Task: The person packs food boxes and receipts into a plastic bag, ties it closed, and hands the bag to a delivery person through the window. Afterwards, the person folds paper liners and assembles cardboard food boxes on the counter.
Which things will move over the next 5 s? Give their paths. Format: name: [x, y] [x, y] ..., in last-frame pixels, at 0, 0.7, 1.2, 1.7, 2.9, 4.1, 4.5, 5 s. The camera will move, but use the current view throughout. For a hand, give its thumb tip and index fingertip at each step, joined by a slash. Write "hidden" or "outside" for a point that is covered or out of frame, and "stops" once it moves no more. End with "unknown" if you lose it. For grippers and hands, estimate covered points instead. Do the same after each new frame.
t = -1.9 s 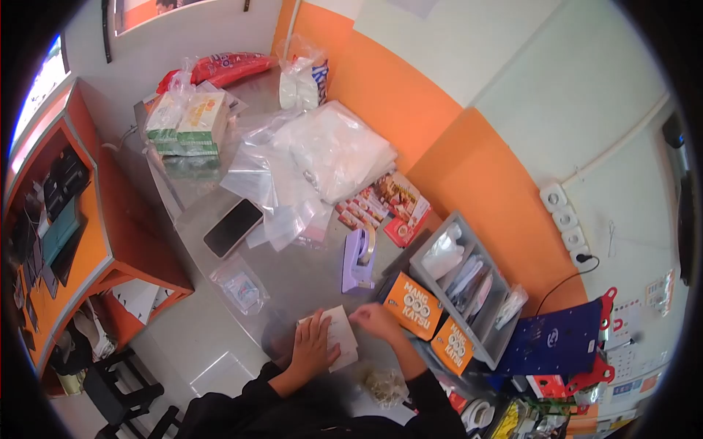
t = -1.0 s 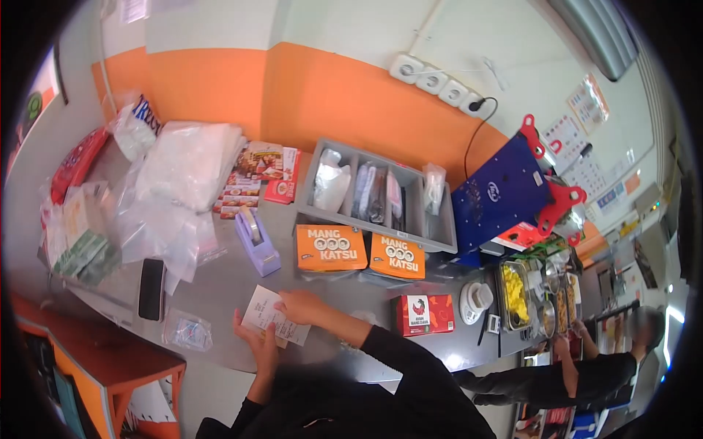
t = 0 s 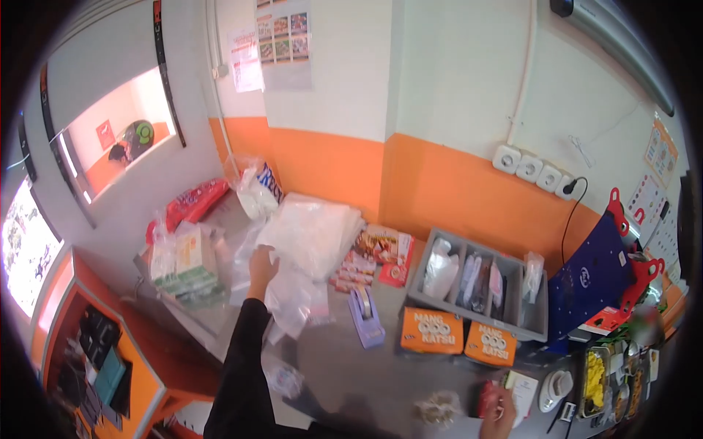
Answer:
clear plastic carrier bag: [302, 236] [300, 229] [298, 222] [248, 209] [325, 407] outside outside outside
small clear zip packet: [283, 379] [283, 379] [283, 379] [283, 379] [271, 342] [263, 340] stops
left hand: [277, 258]/[274, 250] [295, 249]/[299, 241] [294, 240]/[293, 240] [231, 193]/[234, 196] [273, 350]/[274, 336] outside outside outside
right hand: [488, 397]/[488, 388] [298, 262]/[298, 247] [299, 262]/[314, 240] [295, 260]/[313, 239] [331, 421]/[341, 422] outside outside outside

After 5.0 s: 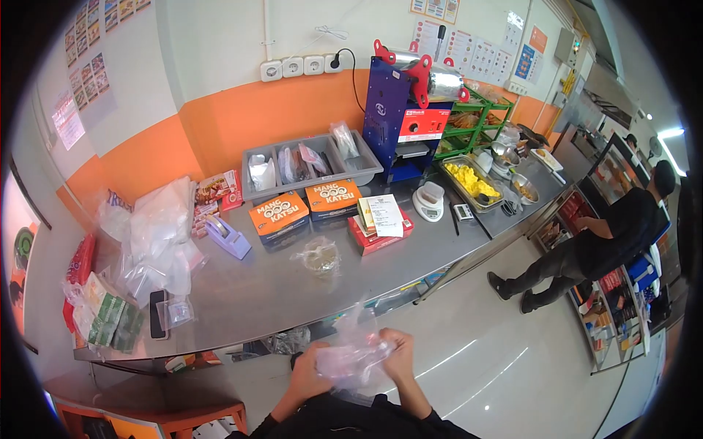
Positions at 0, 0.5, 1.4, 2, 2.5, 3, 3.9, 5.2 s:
clear plastic carrier bag: [351, 353] [345, 351] [330, 351] [262, 323] [237, 290] [241, 294] [231, 274] [235, 289]
left hand: [336, 368]/[327, 351] [302, 356]/[305, 338] [257, 338]/[277, 338] [257, 329]/[260, 331] [236, 303]/[237, 295] [231, 307]/[233, 304] [216, 303]/[212, 300] [234, 295]/[236, 281]
right hand: [367, 337]/[388, 352] [387, 349]/[381, 332] [393, 336]/[389, 338] [297, 302]/[305, 302] [256, 298]/[265, 282] [271, 295]/[271, 286] [227, 287]/[220, 259] [253, 300]/[250, 294]

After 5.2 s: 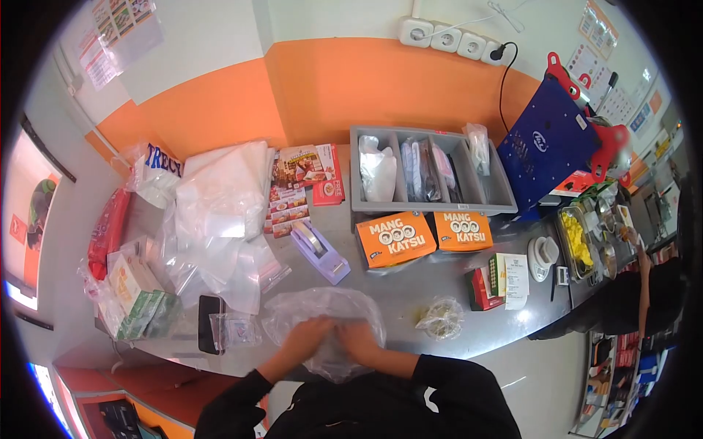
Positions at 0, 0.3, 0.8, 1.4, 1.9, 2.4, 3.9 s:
clear plastic carrier bag: [324, 327] [328, 331] [338, 322] [342, 318] [338, 316] [343, 319] [356, 316]
left hand: [324, 337]/[328, 318] [306, 335]/[316, 318] [322, 335]/[334, 306] [335, 346]/[346, 326] [317, 336]/[326, 321] [309, 315]/[324, 294] [346, 333]/[348, 319]
right hand: [345, 344]/[341, 334] [334, 350]/[330, 345] [374, 186]/[374, 185] [387, 139]/[387, 132] [384, 187]/[392, 178] [388, 183]/[412, 150] [454, 345]/[448, 332]

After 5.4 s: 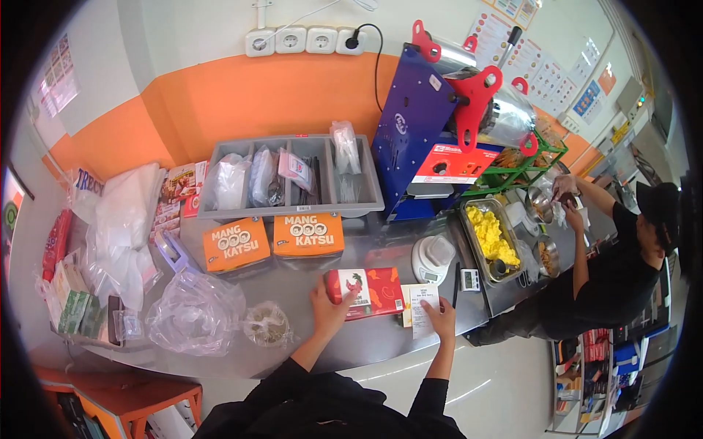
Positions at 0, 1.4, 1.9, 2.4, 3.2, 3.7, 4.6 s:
small food box with receipt taped on: [421, 307] [212, 311] [186, 329] [185, 325] [183, 307] [179, 308] [174, 309]
red food box: [365, 293] [200, 325] [198, 310] stops
clear plastic carrier bag: [196, 313] [196, 313] [190, 324] [188, 325] [181, 315] [175, 314] [133, 311]
left hand: [355, 293]/[320, 274] [177, 331]/[162, 312] [154, 318]/[156, 316] [153, 335]/[146, 319] [173, 337]/[164, 332] [159, 337]/[152, 313] [131, 329]/[118, 305]
right hand: [423, 303]/[432, 298] [214, 307]/[231, 298] [185, 324]/[197, 313] [184, 319]/[195, 312] [184, 300]/[196, 297] [176, 306]/[201, 292] [171, 304]/[197, 293]

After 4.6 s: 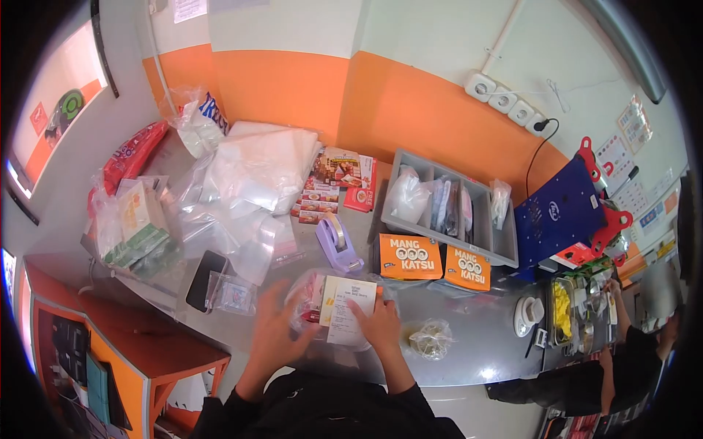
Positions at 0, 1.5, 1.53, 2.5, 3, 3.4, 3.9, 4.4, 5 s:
small food box with receipt taped on: [347, 306] [381, 293] [381, 294] [379, 284] [373, 278] [363, 287] [390, 284] [388, 299] [364, 298]
clear plastic carrier bag: [333, 307] [361, 303] [359, 304] [369, 296] [360, 300] [370, 296] [388, 293] [388, 293] [356, 300]
small clear lidded container: [532, 311] [532, 311] [532, 311] [532, 311] [532, 311] [532, 311] [533, 309] [539, 304] [333, 303]
left hand: [317, 327]/[304, 293] [370, 324]/[365, 292] [369, 324]/[365, 292] [365, 325]/[361, 293] [376, 328]/[387, 310] [378, 324]/[383, 305] [381, 303]/[390, 286] [343, 307]/[346, 288] [304, 309]/[297, 293]
right hand: [353, 302]/[375, 295] [387, 300]/[394, 284] [389, 300]/[396, 285] [410, 279]/[412, 277] [398, 314]/[408, 289] [424, 298]/[414, 281] [528, 306]/[548, 294] [535, 308]/[549, 288] [339, 327]/[336, 281]

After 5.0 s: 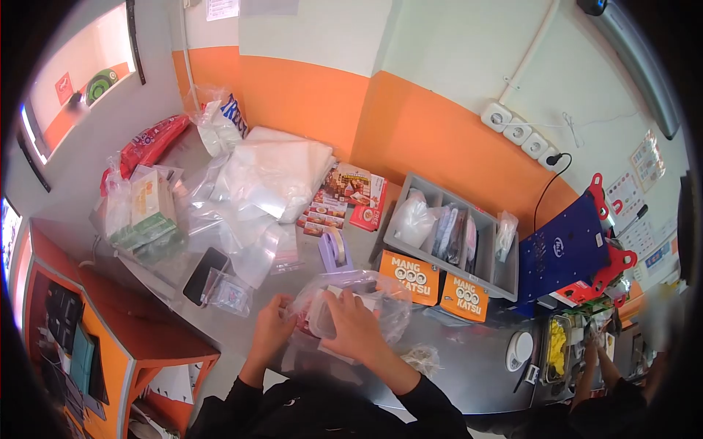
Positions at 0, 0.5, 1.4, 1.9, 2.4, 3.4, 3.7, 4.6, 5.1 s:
small food box with receipt taped on: [349, 320] [349, 320] [349, 320] [357, 318] [380, 318] stops
clear plastic carrier bag: [346, 315] [332, 309] [330, 306] [344, 312] [359, 319] [368, 323] [352, 327] [349, 312] [359, 305]
small clear lidded container: [324, 315] [316, 304] [311, 303] [324, 308] [324, 308] [324, 308] hidden hidden hidden
left hand: [296, 317]/[291, 300] [281, 315]/[286, 305] [291, 324]/[289, 279] [308, 320]/[300, 283] [307, 343]/[308, 317] [320, 310]/[316, 298] [336, 322]/[334, 296] [345, 328]/[352, 308] [343, 337]/[355, 308]
right hand: [326, 339]/[328, 294] [313, 327]/[324, 282] [310, 342]/[326, 292] [349, 348]/[354, 315] [429, 334]/[432, 318] [404, 316]/[412, 302] [336, 314]/[344, 297] [314, 294]/[324, 284] [356, 324]/[367, 291]

